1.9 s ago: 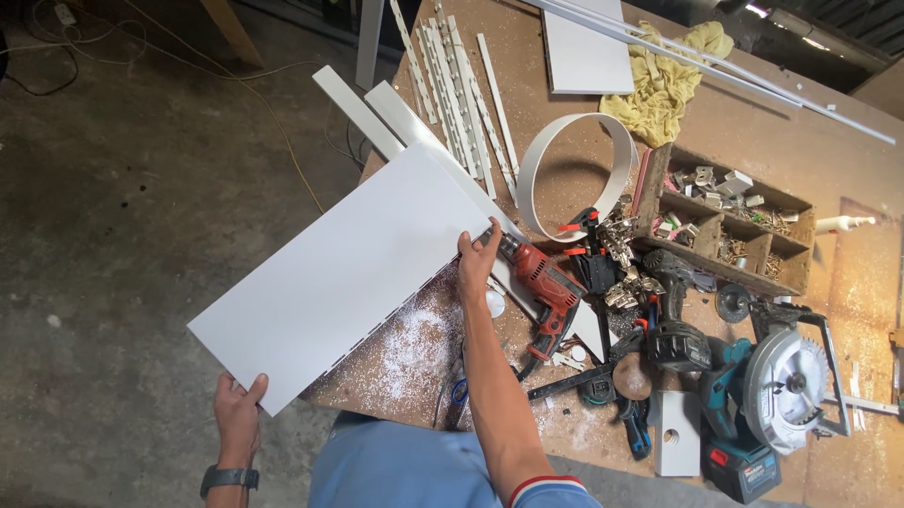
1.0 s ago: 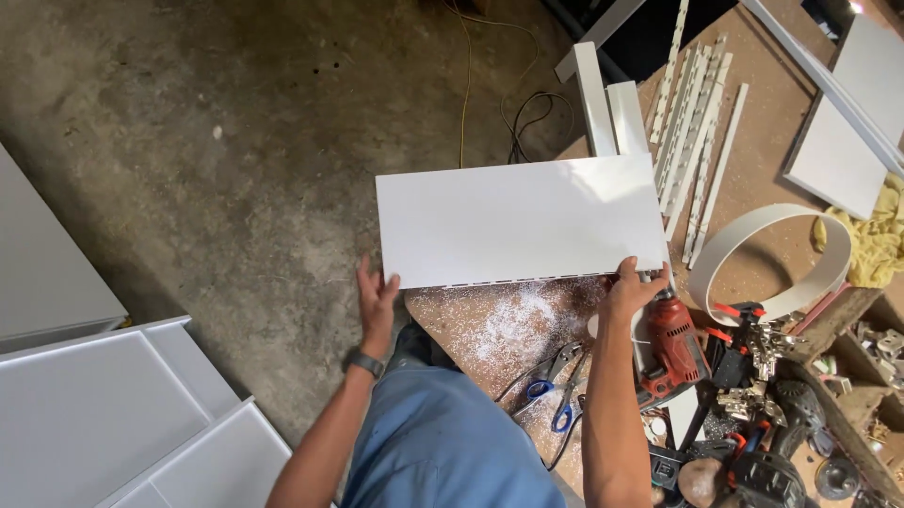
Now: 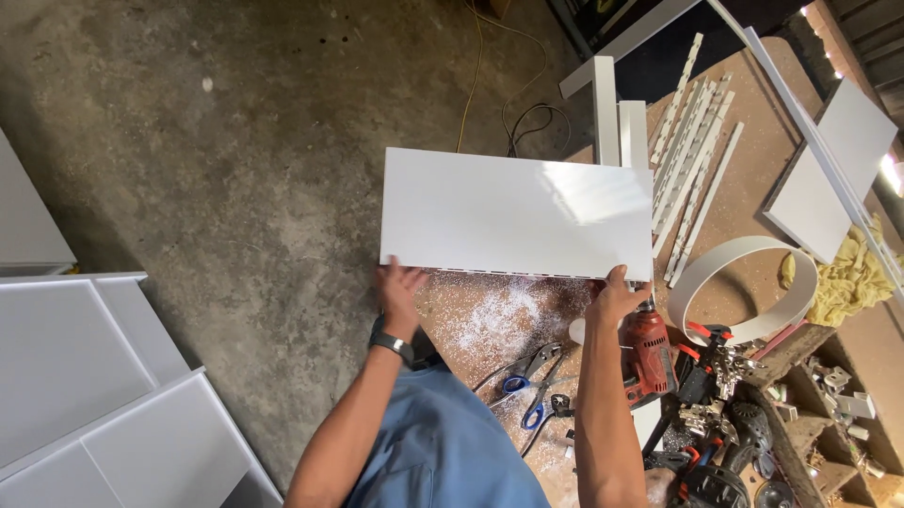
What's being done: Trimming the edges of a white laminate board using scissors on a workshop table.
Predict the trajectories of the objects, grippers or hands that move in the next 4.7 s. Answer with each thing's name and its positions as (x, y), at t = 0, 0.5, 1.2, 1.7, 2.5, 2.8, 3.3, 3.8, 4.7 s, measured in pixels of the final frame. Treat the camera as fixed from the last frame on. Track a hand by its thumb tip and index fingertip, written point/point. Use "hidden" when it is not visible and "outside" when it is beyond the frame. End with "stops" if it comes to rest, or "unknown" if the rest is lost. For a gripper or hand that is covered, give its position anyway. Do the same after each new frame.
white laminate board: (518, 214) (532, 221) (552, 200) (552, 207) (571, 192) (569, 194) (565, 196) (541, 194) (524, 162)
left hand: (391, 258)/(392, 256) (411, 248)/(405, 235) (441, 251)/(435, 241) (459, 278)/(465, 282) (460, 272)/(464, 278) (459, 268)/(462, 274) (457, 270)/(461, 279) (433, 229)/(437, 228) (394, 128)/(394, 125)
right hand: (620, 267)/(648, 275) (468, 283)/(486, 278) (465, 334)/(468, 324) (468, 313)/(481, 306) (459, 299)/(486, 293) (456, 295)/(483, 285) (451, 294)/(481, 286) (439, 299)/(483, 293) (602, 267)/(625, 279)

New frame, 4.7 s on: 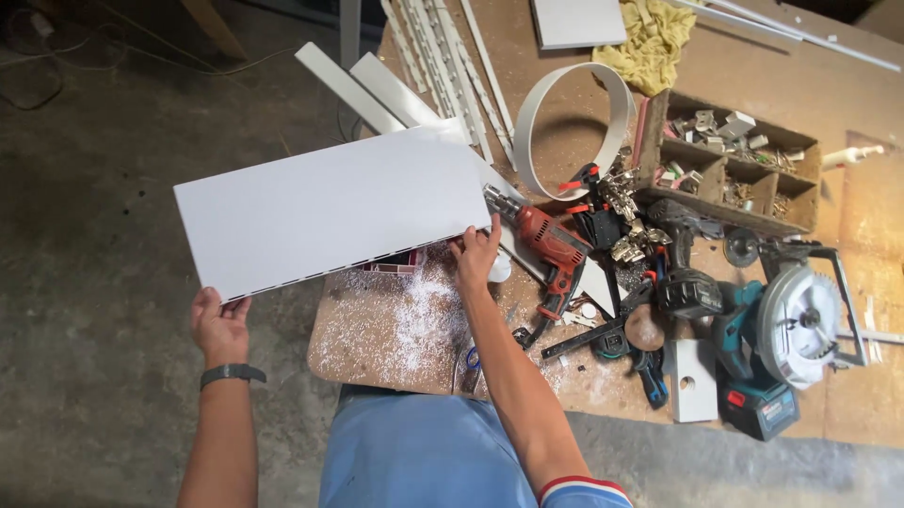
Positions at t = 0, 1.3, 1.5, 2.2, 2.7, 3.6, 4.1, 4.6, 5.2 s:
white laminate board: (333, 212) (334, 203) (333, 204) (354, 209) (340, 215) (327, 297) (312, 419) (310, 390) (420, 333)
blue-handled scissors: (473, 358) (473, 358) (473, 358) (473, 358) (473, 358) (473, 358) (473, 358) (473, 358) (523, 356)
left hand: (210, 289)/(210, 284) (210, 266)/(210, 267) (209, 271)/(210, 268) (318, 263)/(318, 260) (291, 265)/(292, 259) (272, 331)/(270, 301) (267, 476)/(255, 437) (269, 450)/(269, 428) (372, 383)/(376, 385)
right hand: (470, 227)/(497, 215) (469, 223)/(491, 219) (466, 223)/(491, 219) (466, 229)/(466, 229) (447, 253)/(444, 244) (429, 385)/(427, 372) (433, 485)/(427, 468) (425, 448)/(421, 431) (501, 411)/(502, 403)

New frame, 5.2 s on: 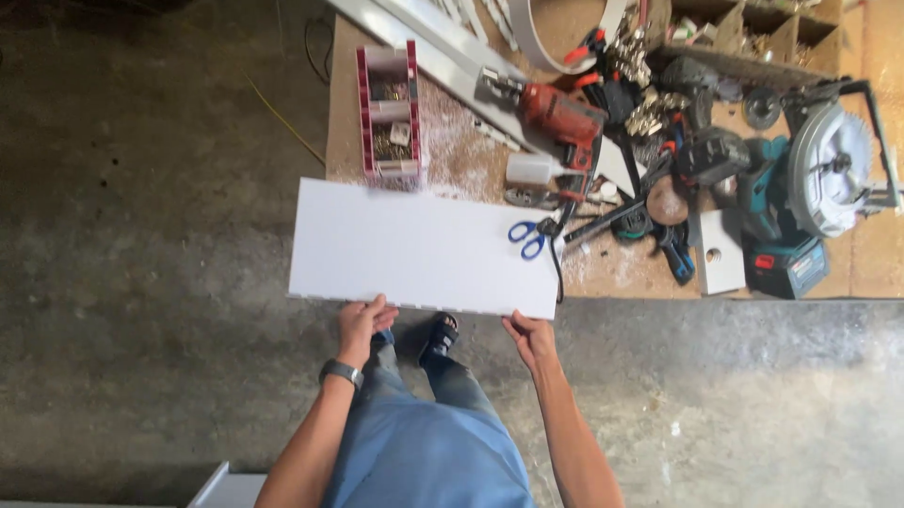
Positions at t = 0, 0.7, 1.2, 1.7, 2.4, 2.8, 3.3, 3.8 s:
white laminate board: (424, 250) (428, 246) (431, 245) (427, 248) (430, 249) (431, 248) (435, 244) (404, 249)
blue-handled scissors: (535, 234) (557, 280) stops
left hand: (381, 298)/(384, 302) (394, 300)/(396, 302) (396, 303)/(399, 303) (395, 305)/(397, 306) (397, 305)/(397, 303) (396, 306)/(395, 303) (395, 298)/(399, 299) (364, 309)/(346, 307)
right hand: (517, 314)/(517, 307) (548, 320)/(550, 306) (541, 317)/(553, 307) (559, 319)/(554, 306) (552, 317)/(552, 309) (547, 317)/(553, 303) (557, 317)/(583, 308) (609, 258)/(625, 239)

